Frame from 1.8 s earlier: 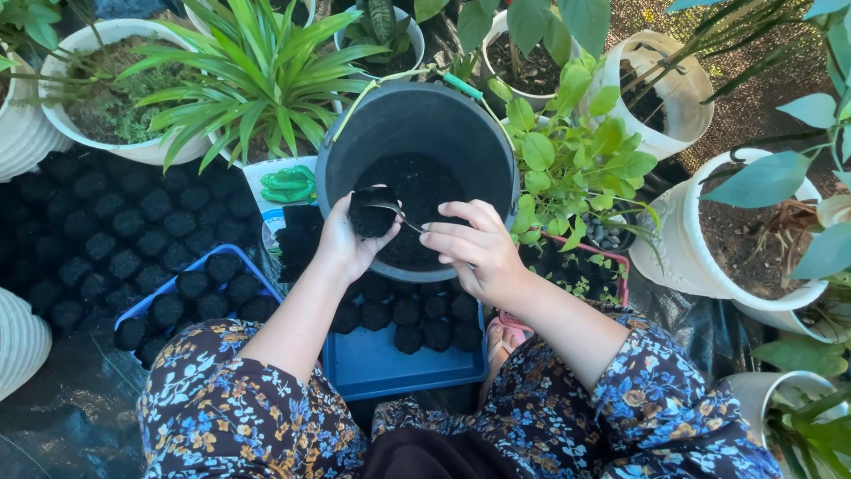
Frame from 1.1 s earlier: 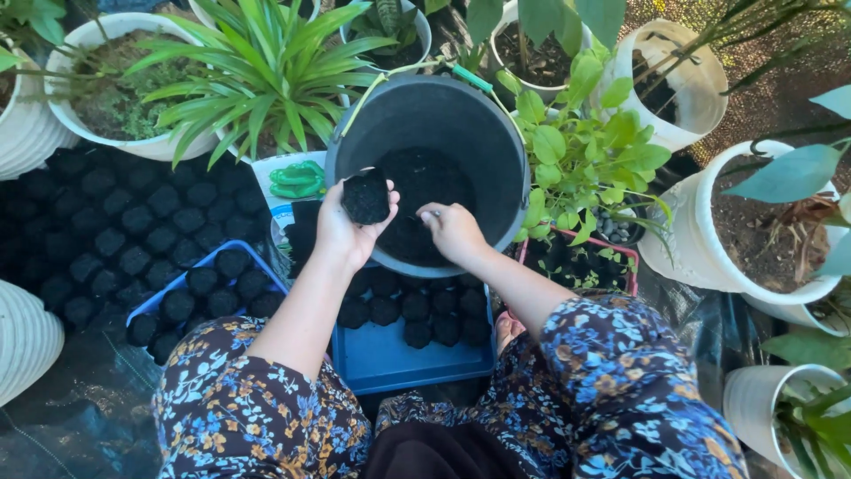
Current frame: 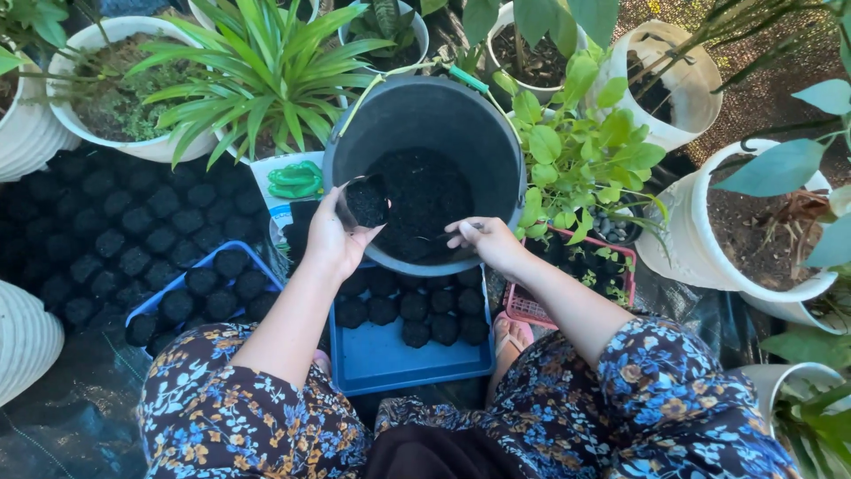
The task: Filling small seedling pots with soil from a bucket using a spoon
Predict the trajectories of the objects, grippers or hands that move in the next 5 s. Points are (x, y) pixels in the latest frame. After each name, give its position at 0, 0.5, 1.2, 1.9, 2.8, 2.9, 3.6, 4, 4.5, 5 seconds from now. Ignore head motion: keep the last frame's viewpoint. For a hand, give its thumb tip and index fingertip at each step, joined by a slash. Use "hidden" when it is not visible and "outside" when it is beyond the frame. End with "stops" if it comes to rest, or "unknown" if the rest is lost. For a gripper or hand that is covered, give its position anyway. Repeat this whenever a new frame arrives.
small black seedling pot: (364, 202) (365, 204) (385, 214) (382, 222) (388, 230) (388, 231) (391, 234) (389, 229) (394, 234) (394, 235)
metal spoon: (449, 236) (458, 211) (418, 227) (423, 221) (428, 227) (423, 236) (430, 225) (445, 221) (441, 219) (450, 215)
left hand: (335, 186)/(351, 180) (342, 180)/(349, 189) (365, 184)/(379, 189) (371, 192)/(401, 203) (379, 201)/(409, 205) (379, 201)/(409, 207) (381, 202)/(408, 204) (374, 199)/(403, 196) (381, 202)/(409, 201) (381, 202)/(410, 201)
right hand: (463, 224)/(446, 230) (512, 185)/(483, 194) (436, 250)/(423, 242) (457, 231)/(439, 230) (477, 230)/(451, 234) (462, 243)/(439, 243) (468, 233)/(450, 233) (462, 215)/(458, 215) (477, 196)/(466, 210) (485, 187)/(475, 202)

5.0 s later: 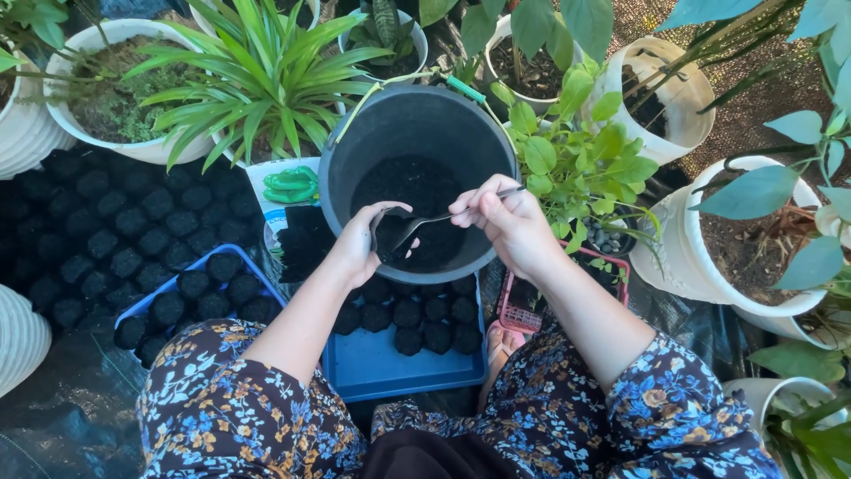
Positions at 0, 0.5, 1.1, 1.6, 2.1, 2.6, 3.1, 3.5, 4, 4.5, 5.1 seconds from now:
small black seedling pot: (392, 236) (395, 238) (383, 218) (384, 218) (375, 219) (386, 228) (381, 227) (384, 231) (383, 231) (384, 230) (390, 246)
metal spoon: (449, 216) (444, 217) (417, 240) (425, 222) (417, 228) (423, 228) (426, 224) (424, 229) (428, 219) (426, 223) (435, 232)
left hand: (381, 202)/(409, 202) (383, 205)/(412, 206) (363, 195)/(388, 190) (357, 189)/(384, 184) (355, 188)/(387, 187) (369, 194)/(400, 199) (365, 192)/(395, 196) (370, 196)/(399, 200) (370, 197)/(400, 201) (369, 196)/(400, 200) (386, 209)/(415, 219)
right hand: (484, 189)/(474, 203) (472, 190)/(463, 206) (446, 263)/(427, 250) (442, 245)/(429, 234) (440, 248)/(427, 241) (457, 239)/(439, 239) (469, 230)/(450, 235) (467, 228)/(448, 235) (464, 220)/(448, 226) (454, 231)/(441, 233) (471, 229)/(458, 238)

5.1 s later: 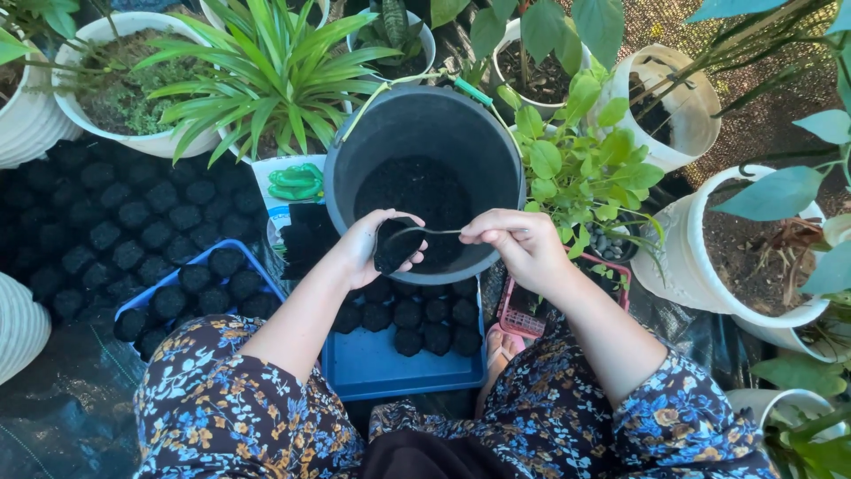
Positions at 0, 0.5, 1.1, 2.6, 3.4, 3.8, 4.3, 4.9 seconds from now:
small black seedling pot: (396, 245) (391, 232) (371, 209) (373, 211) (374, 208) (376, 207) (359, 204) (389, 214)
metal spoon: (443, 232) (438, 230) (470, 166) (443, 234) (445, 238) (437, 240) (461, 205) (455, 202)
left hand: (393, 208)/(422, 219) (379, 198)/(410, 202) (345, 188)/(370, 184) (349, 182)/(368, 176) (348, 185)/(359, 191) (348, 188)/(366, 182) (332, 174)/(352, 174) (363, 195)/(387, 188)
right hand: (480, 230)/(466, 238) (462, 245)/(448, 241) (512, 177)/(486, 179) (465, 220)/(450, 223) (472, 216)/(456, 225) (467, 219)/(449, 228) (508, 180)/(480, 190) (486, 195)/(458, 199)

